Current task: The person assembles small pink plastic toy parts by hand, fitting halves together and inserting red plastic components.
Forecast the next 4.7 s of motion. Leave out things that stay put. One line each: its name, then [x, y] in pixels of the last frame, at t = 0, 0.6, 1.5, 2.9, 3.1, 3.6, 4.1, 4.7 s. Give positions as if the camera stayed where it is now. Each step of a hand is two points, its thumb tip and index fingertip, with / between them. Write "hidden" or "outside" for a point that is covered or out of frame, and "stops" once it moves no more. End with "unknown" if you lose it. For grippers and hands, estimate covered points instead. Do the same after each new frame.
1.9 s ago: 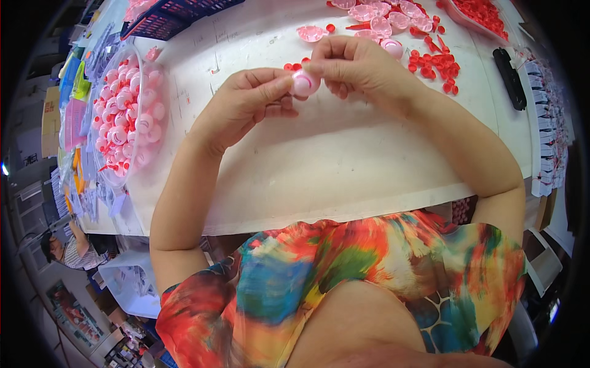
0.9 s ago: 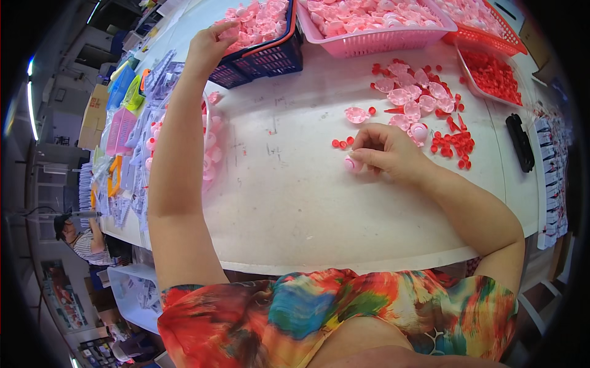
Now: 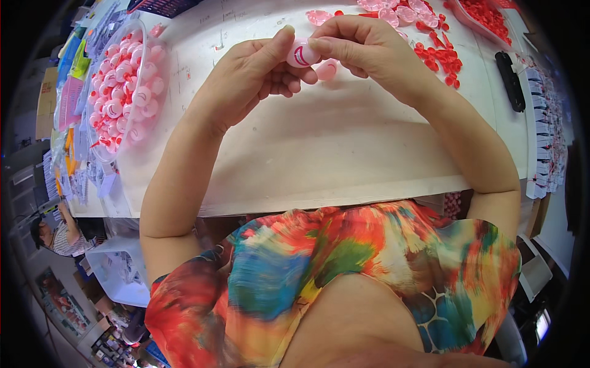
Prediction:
pink plastic toy shell: [325, 70] [325, 70] [316, 65] [313, 55] [312, 57] [301, 59] [295, 65] [284, 60]
pink shell with magenta marking: [302, 53] [311, 54] [270, 45] [294, 60] [293, 62] [292, 63] [286, 63] [277, 58]
left hand: [281, 25]/[311, 56] [295, 47]/[311, 51] [281, 51]/[275, 31] [303, 78]/[297, 41] [303, 79]/[296, 41] [304, 81]/[300, 45] [297, 83]/[287, 45] [288, 69]/[285, 41]
right hand: [318, 43]/[316, 46] [327, 34]/[319, 48] [323, 71]/[324, 51] [324, 59]/[317, 46] [325, 64]/[317, 51] [318, 72]/[312, 60] [307, 71]/[304, 74] [437, 26]/[437, 20]

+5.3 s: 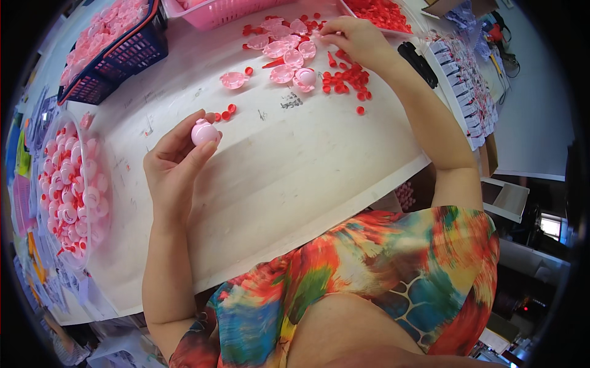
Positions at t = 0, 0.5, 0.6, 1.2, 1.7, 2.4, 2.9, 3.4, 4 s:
pink plastic toy shell: [204, 133] [203, 116] [203, 116] [203, 130] [217, 134] [215, 137] [210, 140] [209, 129] [193, 128]
pink shell with magenta marking: [197, 133] [197, 117] [196, 118] [196, 131] [209, 136] [208, 134] [203, 136] [203, 129] [187, 126]
pink shell with magenta spot: [318, 40] [253, 125] [252, 124] [242, 112] [230, 127] [224, 137] [218, 139] [213, 124] [201, 127]
left hand: [209, 140]/[201, 112] [205, 121]/[202, 100] [205, 120]/[203, 100] [209, 141]/[202, 106] [221, 149]/[215, 113] [209, 148]/[208, 122] [205, 146]/[205, 120] [210, 136]/[212, 113] [190, 131]/[192, 111]
right hand: [325, 38]/[324, 29] [253, 115]/[258, 118] [250, 117]/[259, 117] [250, 124]/[240, 101] [242, 140]/[227, 111] [235, 145]/[231, 128] [314, 68]/[315, 61] [341, 61]/[340, 57] [350, 63]/[346, 57]

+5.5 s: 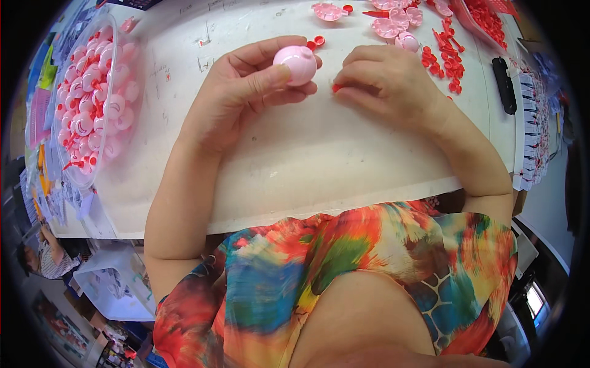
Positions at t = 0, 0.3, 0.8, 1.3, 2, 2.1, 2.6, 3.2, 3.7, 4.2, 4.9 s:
pink plastic toy shell: [295, 64] [308, 81] [317, 89] [316, 97] [306, 89] [303, 92] [306, 74] [293, 61] [299, 66] [300, 66] [309, 70]
pink shell with magenta marking: [289, 60] [303, 75] [312, 83] [312, 90] [301, 86] [297, 88] [299, 72] [289, 52] [295, 58] [299, 74] [307, 78]
pink shell with magenta spot: [303, 68] [314, 87] [322, 94] [322, 100] [314, 95] [311, 98] [316, 77] [300, 68] [304, 72] [298, 55] [308, 58]
small red plastic cap: [336, 88] [343, 69] [337, 82] [337, 93] [313, 75] [309, 78] [300, 53] [266, 63] [274, 71] [276, 73] [284, 77]
red pointed plastic stem: hidden hidden hidden hidden hidden hidden [458, 42] [372, 42] [360, 61] [348, 60] [353, 67]
left hand: [287, 68]/[299, 41] [305, 86]/[314, 56] [318, 94]/[325, 65] [322, 102]/[327, 75] [302, 85]/[321, 72] [294, 92]/[312, 71] [298, 79]/[303, 42] [280, 59]/[301, 37] [297, 64]/[303, 39] [312, 82]/[312, 44] [320, 84]/[318, 47]
right hand: [350, 87]/[347, 82] [353, 77]/[347, 61] [350, 88]/[338, 73] [348, 97]/[336, 80] [350, 86]/[330, 69] [357, 76]/[339, 58] [468, 50]/[470, 47] [376, 54]/[363, 33] [362, 71]/[355, 46] [356, 70]/[347, 51] [361, 78]/[354, 61]

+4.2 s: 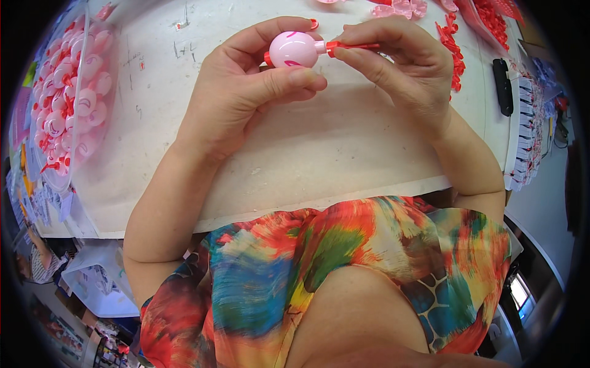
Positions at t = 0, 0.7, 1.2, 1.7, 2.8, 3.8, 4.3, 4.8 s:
pink plastic toy shell: [294, 52] [304, 56] [309, 60] [307, 63] [274, 30] [295, 54] [298, 57] [303, 62]
pink shell with magenta marking: [293, 60] [302, 65] [308, 71] [307, 76] [273, 38] [295, 66] [298, 70] [302, 76]
pink shell with magenta spot: [293, 40] [304, 43] [310, 48] [308, 52] [276, 24] [295, 42] [298, 46] [304, 51]
small red plastic cap: [267, 58] [276, 63] [280, 66] [277, 67] [247, 38] [267, 61] [269, 61] [274, 65]
red pointed plastic stem: [348, 48] [354, 56] [352, 59] [352, 61] [308, 106] [353, 44] [342, 54] [351, 58]
left hand: [308, 70]/[308, 29] [318, 73]/[315, 32] [321, 82]/[320, 34] [317, 88]/[319, 32] [291, 54]/outside [310, 80]/[305, 24] [311, 85]/[309, 26] [313, 89]/[312, 29]
right hand: [356, 59]/[348, 39] [361, 69]/[356, 50] [358, 67]/[355, 52] [357, 71]/[356, 54] [330, 108]/[332, 87] [365, 47]/[357, 36] [363, 60]/[356, 46] [357, 66]/[352, 54]

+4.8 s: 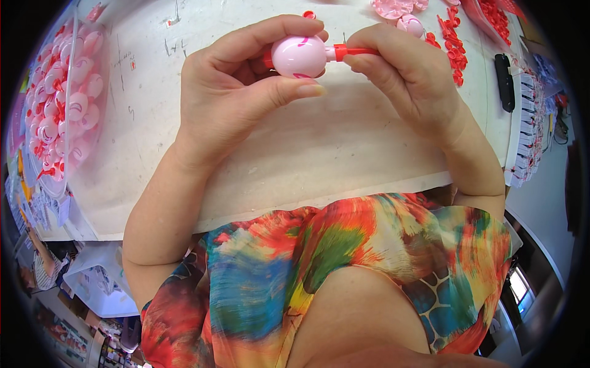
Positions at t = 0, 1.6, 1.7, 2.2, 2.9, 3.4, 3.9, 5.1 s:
pink plastic toy shell: [299, 56] [310, 72] [306, 60] [308, 64] [308, 62] [310, 51] [262, 26] hidden
pink shell with magenta marking: [299, 71] [309, 85] [306, 76] [308, 80] [308, 76] [307, 65] [264, 36] hidden
pink shell with magenta spot: [301, 44] [313, 62] [309, 49] [312, 53] [312, 51] [310, 48] [262, 16] hidden
small red plastic cap: [268, 60] [281, 73] [273, 63] [278, 67] [279, 68] hidden hidden hidden
red pointed plastic stem: [350, 52] [343, 68] [343, 55] [345, 64] [339, 64] [343, 56] [318, 18] hidden
left hand: [310, 84]/[308, 21] [315, 97]/[321, 37] [314, 91]/[316, 29] [316, 91]/[318, 28] [308, 87]/[321, 29] [320, 79]/[325, 14] [261, 43]/outside unknown
right hand: [356, 60]/[351, 47] [349, 72]/[349, 58] [348, 68]/[349, 55] [362, 60]/[349, 82] [349, 58]/[349, 83] [362, 60]/[353, 63] [356, 74]/[348, 72] [316, 100]/[312, 92]

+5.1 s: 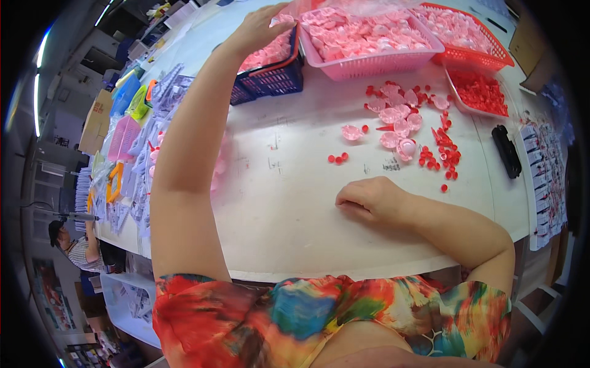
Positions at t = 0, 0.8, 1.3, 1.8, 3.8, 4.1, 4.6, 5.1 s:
handful of pink plastic shells: hidden hidden hidden [256, 36] [273, 140] stops
pink plastic toy shell: hidden hidden hidden hidden [340, 246] [311, 190] [298, 182] [282, 174]
pink shell with magenta marking: hidden hidden hidden hidden hidden [340, 27] [336, 104] [334, 148]
left hand: [294, 25]/[286, 5] [264, 50]/[264, 32] [271, 54]/[271, 42] [267, 44]/[261, 38] [322, 261]/[342, 254] [301, 206]/[312, 194] [313, 151]/[301, 112] [321, 165]/[334, 152]

